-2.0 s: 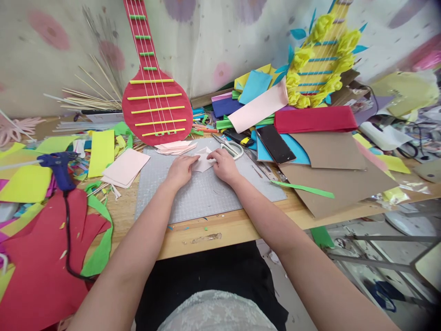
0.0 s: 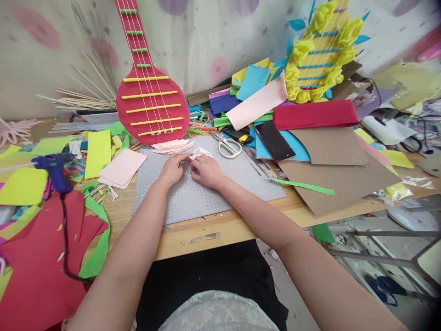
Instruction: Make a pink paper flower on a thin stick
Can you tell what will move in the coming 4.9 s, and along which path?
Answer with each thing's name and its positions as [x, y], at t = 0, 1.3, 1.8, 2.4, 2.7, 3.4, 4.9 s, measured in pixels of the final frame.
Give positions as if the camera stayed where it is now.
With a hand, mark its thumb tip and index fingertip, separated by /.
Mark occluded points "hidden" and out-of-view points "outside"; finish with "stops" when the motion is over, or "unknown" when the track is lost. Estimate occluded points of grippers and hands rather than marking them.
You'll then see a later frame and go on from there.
left hand: [178, 167]/[193, 154] [197, 162]/[197, 162] [197, 163]/[197, 162] [199, 165]/[197, 162] [201, 167]/[197, 162] [196, 164]/[197, 162] [191, 165]/[196, 153]
right hand: [192, 171]/[192, 170] [207, 163]/[202, 162] [201, 165]/[201, 163] [205, 163]/[201, 164] [205, 163]/[200, 164] [200, 166]/[201, 164] [215, 160]/[207, 158]

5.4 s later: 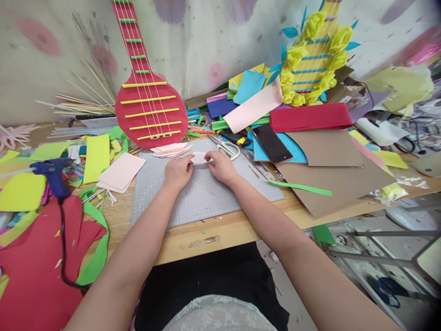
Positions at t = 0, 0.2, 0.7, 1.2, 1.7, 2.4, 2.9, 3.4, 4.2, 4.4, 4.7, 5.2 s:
left hand: [190, 165]/[194, 157] [191, 166]/[193, 157] [192, 164]/[189, 156] [191, 165]/[189, 153] [193, 164]/[195, 164] [192, 165]/[195, 164] [189, 165]/[188, 156] [196, 159]/[197, 149] [197, 160]/[197, 150] [202, 168]/[201, 157] [192, 169]/[191, 157] [191, 163]/[193, 159]
right hand: [213, 164]/[205, 161] [207, 165]/[205, 162] [205, 162]/[205, 158] [207, 162]/[206, 161] [206, 160]/[205, 160] [209, 163]/[206, 162] [211, 163]/[208, 160] [220, 156]/[220, 152] [213, 157]/[212, 151] [207, 163]/[201, 155] [210, 162]/[204, 156] [206, 162]/[206, 158]

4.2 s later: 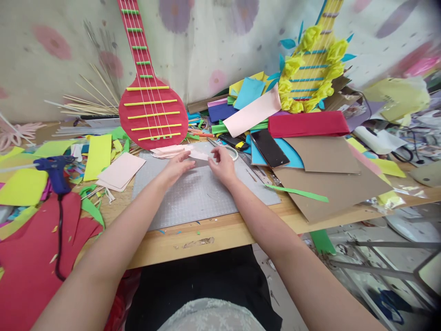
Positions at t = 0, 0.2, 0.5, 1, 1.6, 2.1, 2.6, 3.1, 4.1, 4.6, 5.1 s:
left hand: [195, 162]/[196, 152] [199, 170]/[200, 159] [190, 171]/[189, 159] [190, 165]/[191, 160] [191, 163]/[191, 159] [191, 162]/[190, 159] [191, 163]/[191, 159] [192, 163]/[195, 164] [191, 165]/[195, 164] [187, 167]/[193, 156] [190, 167]/[195, 163]
right hand: [211, 159]/[211, 153] [205, 165]/[200, 157] [208, 164]/[203, 159] [205, 164]/[205, 160] [205, 162]/[206, 156] [206, 160]/[207, 156] [205, 160]/[205, 158] [205, 160]/[205, 158] [208, 163]/[205, 160] [212, 163]/[206, 158] [204, 157]/[203, 155]

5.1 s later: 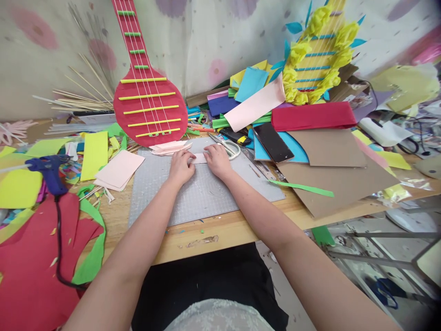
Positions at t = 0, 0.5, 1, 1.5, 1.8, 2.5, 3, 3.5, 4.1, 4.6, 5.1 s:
folded pink paper piece: [200, 158] [200, 162] [199, 163] [198, 165] [195, 159] [192, 158] stops
left hand: [191, 164]/[196, 159] [195, 161]/[194, 152] [191, 165]/[196, 164] [190, 168]/[194, 161] [188, 158]/[185, 149] [189, 155]/[191, 153] [185, 154]/[191, 153] [185, 152]/[191, 153] [193, 156]/[193, 154] [190, 156]/[190, 154] [188, 156]/[188, 154]
right hand: [205, 154]/[204, 151] [206, 160]/[200, 152] [205, 164]/[203, 162] [205, 165]/[204, 163] [203, 162]/[204, 158] [195, 161]/[200, 157] [196, 162]/[202, 158] [195, 164]/[201, 159] [193, 159]/[199, 161] [195, 162]/[201, 164] [197, 163]/[201, 164]

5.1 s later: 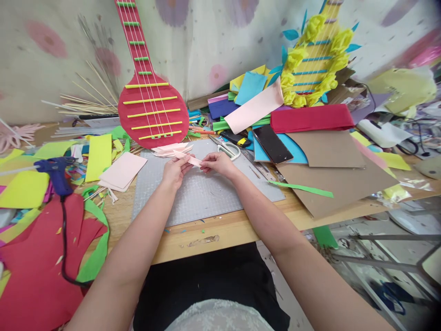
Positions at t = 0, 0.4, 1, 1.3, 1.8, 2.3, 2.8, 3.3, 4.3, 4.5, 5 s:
folded pink paper piece: [192, 160] [192, 161] [191, 162] [191, 162] [193, 162] [194, 160] [164, 145] [150, 146] [207, 158] [211, 159] [208, 157]
left hand: [189, 157]/[189, 155] [190, 155]/[191, 156] [182, 153]/[184, 154] [181, 151]/[183, 153] [191, 159]/[189, 158] [188, 158]/[185, 156] [160, 146]/[156, 146] [155, 149]/[153, 147] [206, 153]/[204, 153] [210, 155]/[209, 155] [174, 152]/[174, 149]
right hand: [198, 165]/[201, 165] [194, 164]/[199, 165] [195, 166]/[200, 166] [196, 166]/[201, 166] [197, 167]/[202, 167] [199, 166]/[203, 163] [204, 163]/[207, 162] [203, 164]/[206, 163] [207, 153]/[202, 156] [207, 156]/[203, 156] [211, 157]/[213, 153]

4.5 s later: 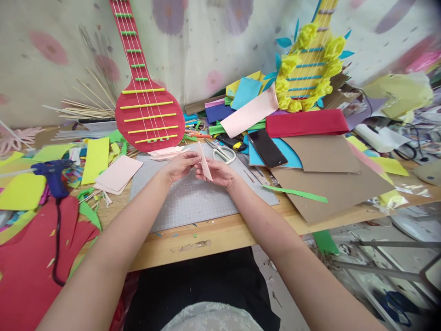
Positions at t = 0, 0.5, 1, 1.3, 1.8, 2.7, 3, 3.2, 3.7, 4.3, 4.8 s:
folded pink paper piece: [205, 164] [203, 161] [201, 165] [201, 165] [199, 169] [193, 159] [185, 169] [186, 168] [195, 164] [189, 170] [186, 173]
folded pink paper piece: hidden hidden [176, 152] [175, 151] [174, 151] [177, 170] [179, 171] [181, 172] [186, 166] [186, 168] [184, 173]
left hand: [203, 159]/[203, 159] [170, 156]/[170, 153] [175, 156]/[173, 154] [170, 157]/[172, 153] [176, 160]/[171, 155] [166, 154]/[179, 154] [175, 158]/[180, 156] [176, 157]/[181, 154] [178, 163]/[179, 153] [184, 163]/[184, 158] [186, 163]/[187, 160]
right hand: [200, 161]/[197, 160] [206, 161]/[208, 157] [204, 163]/[206, 159] [205, 164]/[205, 158] [196, 167]/[198, 165] [194, 156]/[199, 157] [184, 166]/[188, 165] [187, 166]/[190, 167] [193, 158]/[197, 161] [189, 165]/[191, 168] [187, 167]/[189, 169]

